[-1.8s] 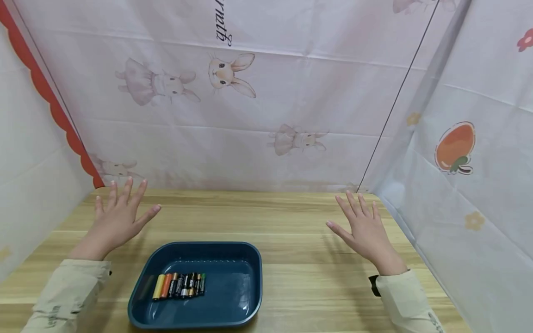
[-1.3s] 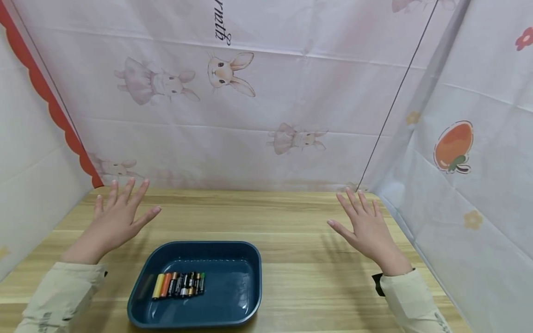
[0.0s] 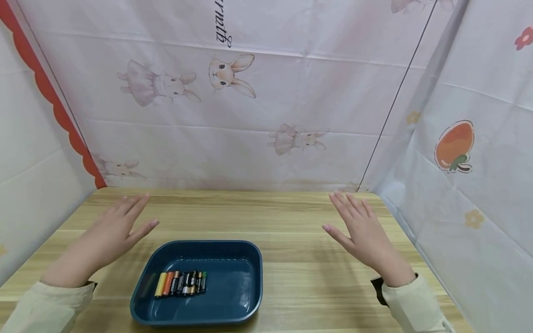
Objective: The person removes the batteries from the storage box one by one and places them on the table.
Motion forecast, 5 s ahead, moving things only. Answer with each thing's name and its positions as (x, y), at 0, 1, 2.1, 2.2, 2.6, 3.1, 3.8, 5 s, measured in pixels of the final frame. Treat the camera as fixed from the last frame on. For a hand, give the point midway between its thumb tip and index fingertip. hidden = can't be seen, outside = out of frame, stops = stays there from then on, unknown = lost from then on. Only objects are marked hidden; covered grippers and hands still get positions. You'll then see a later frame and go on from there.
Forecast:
left hand: (152, 209) (154, 239) (157, 250) stops
right hand: (324, 212) (307, 226) (300, 235) (299, 236) (291, 244) (273, 244) (246, 246) (204, 239)

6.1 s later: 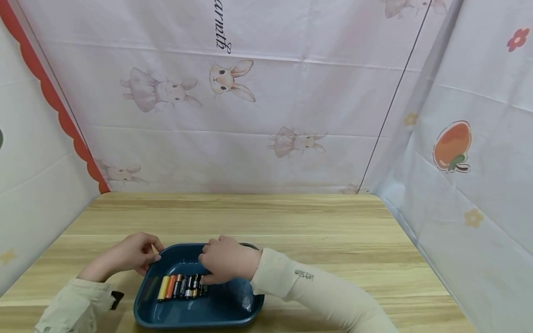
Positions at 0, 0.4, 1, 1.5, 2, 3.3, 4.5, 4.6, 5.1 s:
green and black battery: (205, 290) (205, 290) (202, 283) (202, 285) hidden (236, 231) (279, 253) (280, 257) (278, 273)
right hand: (202, 274) (201, 282) (197, 283) (197, 286) (198, 280) (231, 233) (276, 255) (277, 259) (276, 276)

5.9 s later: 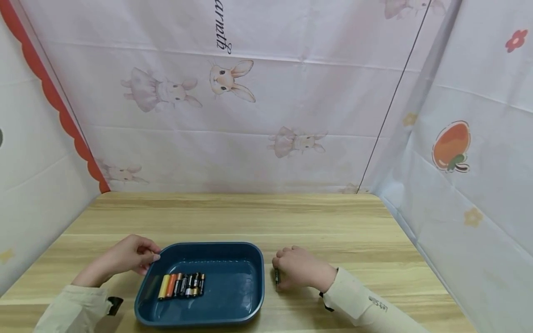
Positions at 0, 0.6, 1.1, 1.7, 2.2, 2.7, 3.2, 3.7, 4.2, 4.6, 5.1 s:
right hand: (275, 279) (274, 280) (273, 283) (272, 282) (267, 261) (246, 249) (217, 250) (195, 261) (193, 275) (195, 281) (193, 293)

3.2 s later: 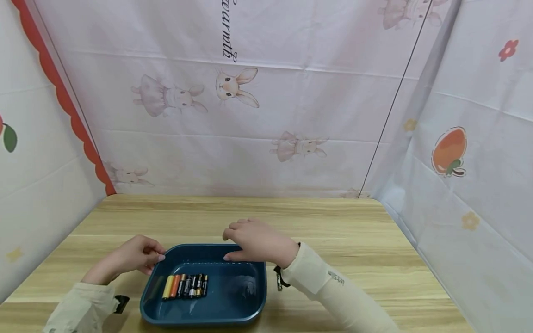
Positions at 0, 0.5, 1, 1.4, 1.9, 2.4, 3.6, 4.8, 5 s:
slim black and copper battery: (205, 285) (205, 285) (205, 285) (205, 285) (204, 291) (203, 291) hidden (236, 248) (244, 245)
right hand: (221, 250) (200, 260) (198, 275) (199, 281) (198, 293) (198, 295) (211, 283) (234, 252) (241, 250)

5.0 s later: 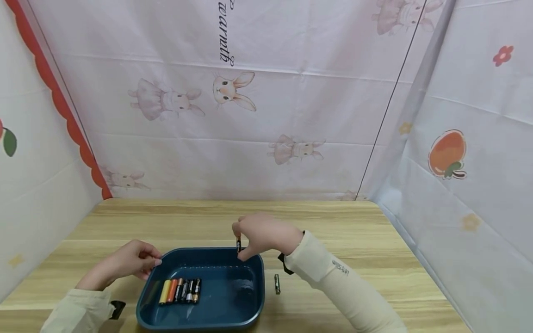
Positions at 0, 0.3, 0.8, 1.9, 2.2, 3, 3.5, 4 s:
slim black and copper battery: (239, 245) (247, 242) (261, 247) (282, 266) (283, 276) (281, 280) (282, 280) (285, 284)
right hand: (236, 249) (244, 247) (257, 250) (280, 268) (281, 276) (281, 281) (281, 281) (275, 265)

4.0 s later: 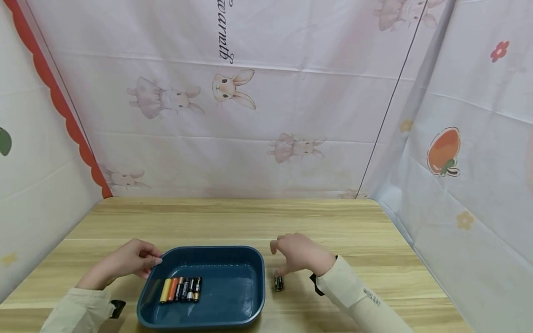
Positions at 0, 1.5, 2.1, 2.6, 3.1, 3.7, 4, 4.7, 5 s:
right hand: (272, 263) (208, 255) (192, 264) (193, 291) (193, 287) (189, 289) (188, 290) (191, 289) (195, 288)

